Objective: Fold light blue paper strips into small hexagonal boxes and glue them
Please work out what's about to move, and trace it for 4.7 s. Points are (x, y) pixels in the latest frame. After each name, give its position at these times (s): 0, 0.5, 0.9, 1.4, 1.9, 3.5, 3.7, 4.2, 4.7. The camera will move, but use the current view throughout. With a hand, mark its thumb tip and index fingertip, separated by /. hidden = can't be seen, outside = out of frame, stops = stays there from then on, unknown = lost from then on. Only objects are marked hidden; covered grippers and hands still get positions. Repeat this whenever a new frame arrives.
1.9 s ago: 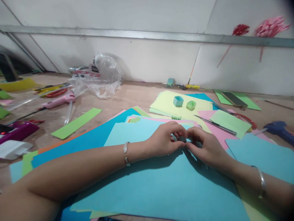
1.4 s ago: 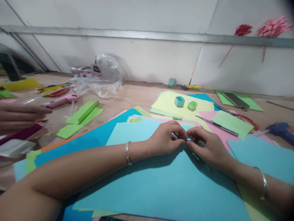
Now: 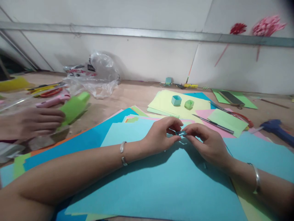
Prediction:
small light blue paper strip: (182, 133) (183, 133) (183, 134) (183, 135) (183, 135) (182, 137) (180, 134) (179, 127) (171, 121)
red and yellow handled scissors: (234, 115) (234, 115) (234, 115) (234, 115) (234, 115) (234, 115) (234, 115) (242, 93) (248, 75)
left hand: (182, 138)/(181, 129) (181, 134)/(180, 133) (185, 137)/(182, 135) (186, 135)/(183, 128) (185, 136)/(182, 130) (183, 139)/(180, 139) (181, 135)/(177, 134) (182, 130)/(175, 129) (172, 118)/(168, 120)
right hand: (187, 134)/(186, 134) (188, 133)/(188, 137) (188, 133)/(187, 135) (191, 133)/(187, 137) (190, 134)/(187, 138) (189, 135)/(187, 137) (204, 113)/(201, 116) unknown

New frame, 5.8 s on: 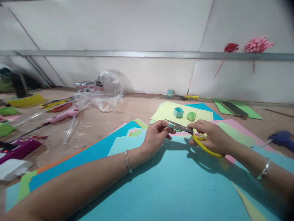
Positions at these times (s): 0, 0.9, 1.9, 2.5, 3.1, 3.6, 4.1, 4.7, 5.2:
small light blue paper strip: (172, 126) (171, 127) (173, 129) (177, 135) (182, 139) stops
red and yellow handled scissors: (193, 133) (193, 137) (195, 133) (227, 124) (230, 125) stops
left hand: (172, 128)/(170, 129) (172, 129)/(172, 131) (174, 130)/(172, 132) (181, 133)/(176, 136) (186, 143)/(177, 139) (184, 148)/(179, 143) (182, 147)/(180, 152) (179, 144)/(177, 148) (179, 145)/(178, 144)
right hand: (188, 140)/(187, 131) (186, 143)/(187, 136) (188, 135)/(192, 133) (224, 122)/(224, 123) (186, 139)/(182, 140) (185, 139)/(183, 138) (184, 140)/(180, 137) (186, 140)/(182, 140) (186, 139)/(183, 141)

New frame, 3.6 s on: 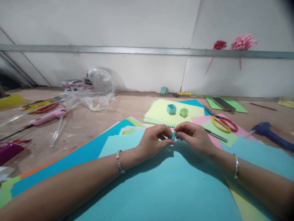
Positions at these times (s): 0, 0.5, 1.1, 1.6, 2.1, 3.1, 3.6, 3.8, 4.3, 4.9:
left hand: (176, 142)/(171, 138) (174, 142)/(172, 146) (171, 139)/(169, 143) (172, 140)/(170, 140) (172, 138)/(170, 141) (171, 139)/(171, 142) (170, 139)/(171, 142) (169, 135)/(171, 139) (172, 138)/(174, 140) (172, 139)/(175, 141)
right hand: (176, 133)/(175, 132) (175, 134)/(172, 132) (178, 135)/(173, 135) (178, 133)/(175, 136) (177, 133)/(174, 132) (179, 135)/(178, 138) (180, 135)/(180, 138) (180, 133)/(180, 136) stops

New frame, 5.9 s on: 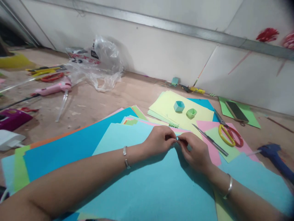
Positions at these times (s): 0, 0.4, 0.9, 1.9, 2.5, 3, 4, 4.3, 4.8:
small light blue paper strip: (177, 139) (177, 139) (179, 138) (179, 142) (178, 144) (176, 139) (177, 148) (177, 147) (177, 141)
left hand: (171, 140)/(175, 142) (172, 140)/(176, 142) (173, 138)/(176, 141) (174, 143)/(177, 147) (173, 144)/(179, 147) (171, 138)/(176, 141) (175, 148)/(178, 150) (175, 148)/(177, 147) (178, 145)/(174, 143)
right hand: (181, 140)/(178, 142) (181, 139)/(178, 141) (183, 137)/(179, 135) (183, 141)/(182, 145) (184, 142)/(182, 149) (181, 141)/(174, 140) (178, 148)/(185, 155) (176, 145)/(183, 152) (181, 141)/(176, 140)

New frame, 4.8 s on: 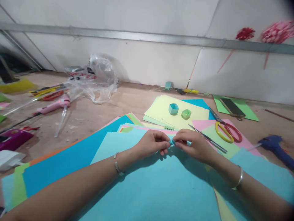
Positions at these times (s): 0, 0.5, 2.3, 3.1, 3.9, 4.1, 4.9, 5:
small light blue paper strip: (172, 142) (173, 145) (170, 136) (170, 137) (171, 139) stops
dark blue hot glue gun: (273, 144) (273, 144) (216, 121) (207, 149) (208, 153) stops
left hand: (173, 147)/(169, 145) (174, 148)/(171, 142) (167, 140)/(166, 136) (164, 140)/(166, 138) (163, 142)/(166, 141) (163, 143)/(166, 142) (169, 141)/(168, 138) (170, 141)/(168, 137)
right hand: (176, 142)/(171, 142) (176, 149)/(172, 141) (229, 132)/(220, 120) (203, 158)/(200, 157) (203, 159)/(203, 160) stops

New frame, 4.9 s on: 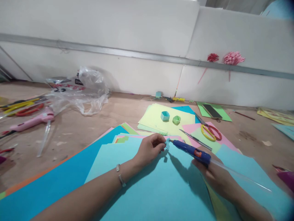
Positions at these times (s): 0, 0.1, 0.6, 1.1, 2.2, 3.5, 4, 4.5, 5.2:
small light blue paper strip: (167, 144) (167, 144) (180, 165) (183, 172) (171, 142) (171, 146) (172, 147) stops
dark blue hot glue gun: (195, 153) (196, 153) (204, 144) (199, 148) (204, 162) (199, 166) stops
left hand: (165, 146)/(164, 143) (165, 146)/(163, 142) (173, 162)/(177, 166) (175, 171)/(181, 172) (167, 145)/(160, 144) (169, 148)/(166, 141) (170, 149)/(167, 141) stops
right hand: (193, 158)/(193, 159) (194, 158)/(194, 159) (193, 159)/(193, 154) (190, 163)/(190, 163) (201, 162)/(202, 167) (200, 165)/(199, 169) (200, 166)/(199, 170) stops

